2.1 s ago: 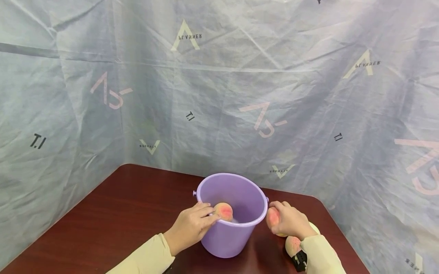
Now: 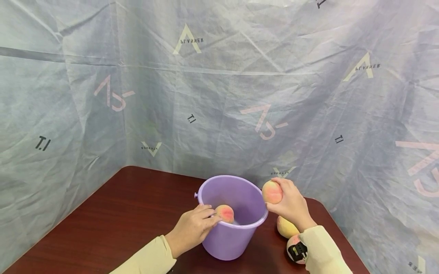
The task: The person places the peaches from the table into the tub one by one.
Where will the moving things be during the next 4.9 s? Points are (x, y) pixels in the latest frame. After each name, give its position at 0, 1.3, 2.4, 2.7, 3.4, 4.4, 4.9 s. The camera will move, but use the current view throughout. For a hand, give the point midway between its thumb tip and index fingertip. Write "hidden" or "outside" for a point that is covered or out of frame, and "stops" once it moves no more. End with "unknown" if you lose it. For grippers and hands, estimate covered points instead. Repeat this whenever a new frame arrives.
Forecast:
pink and yellow peach: (274, 193) (250, 199) (239, 198) (241, 203) (240, 200) hidden hidden
right hand: (270, 192) (246, 198) (234, 199) (235, 204) (233, 201) (231, 194) (234, 198)

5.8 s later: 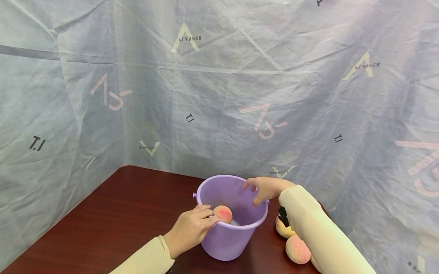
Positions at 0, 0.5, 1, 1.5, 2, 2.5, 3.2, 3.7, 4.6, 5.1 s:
right hand: (250, 199) (258, 197) (269, 202) (275, 211) (283, 218) (287, 223) (286, 228) (286, 231) (288, 239) (288, 242)

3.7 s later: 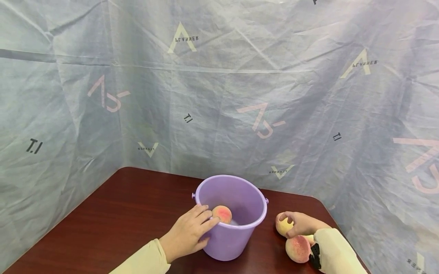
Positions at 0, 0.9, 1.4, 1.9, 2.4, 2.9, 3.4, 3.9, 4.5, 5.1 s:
red-blushed pale peach: (298, 249) (298, 249) (298, 249) (298, 249) (297, 253) (295, 258) (293, 257) (293, 256) (292, 254) (290, 247)
right hand: (285, 230) (287, 238) (287, 241) (286, 245) (287, 250) (287, 256) (289, 260) (289, 258) (287, 255) (283, 246)

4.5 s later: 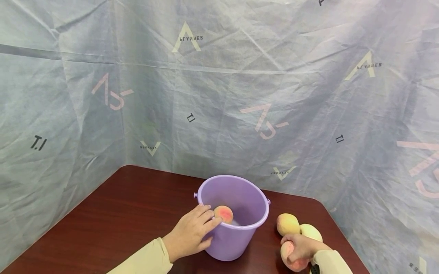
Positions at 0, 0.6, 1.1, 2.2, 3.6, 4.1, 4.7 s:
red-blushed pale peach: (294, 256) (292, 249) (291, 242) (289, 236) (288, 229) (287, 226) (287, 225)
right hand: (288, 257) (285, 247) (284, 241) (283, 235) (283, 227) (281, 225) (281, 221)

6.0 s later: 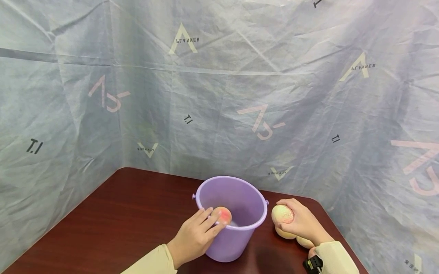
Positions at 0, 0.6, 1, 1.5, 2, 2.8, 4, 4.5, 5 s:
red-blushed pale peach: (283, 217) (283, 214) (282, 213) (281, 211) (280, 213) (271, 207) (241, 197) (238, 194) (237, 194)
right hand: (278, 215) (278, 212) (277, 211) (276, 210) (275, 213) (267, 206) (238, 199) (232, 195) (229, 195)

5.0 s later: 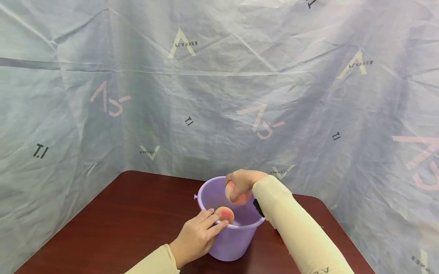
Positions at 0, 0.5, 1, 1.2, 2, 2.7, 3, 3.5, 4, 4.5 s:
red-blushed pale peach: (237, 193) (235, 191) (233, 192) (232, 192) (239, 215) stops
right hand: (230, 194) (228, 194) (228, 196) (227, 197) (229, 194) (239, 196) (243, 197) (248, 199) (251, 198) (259, 199)

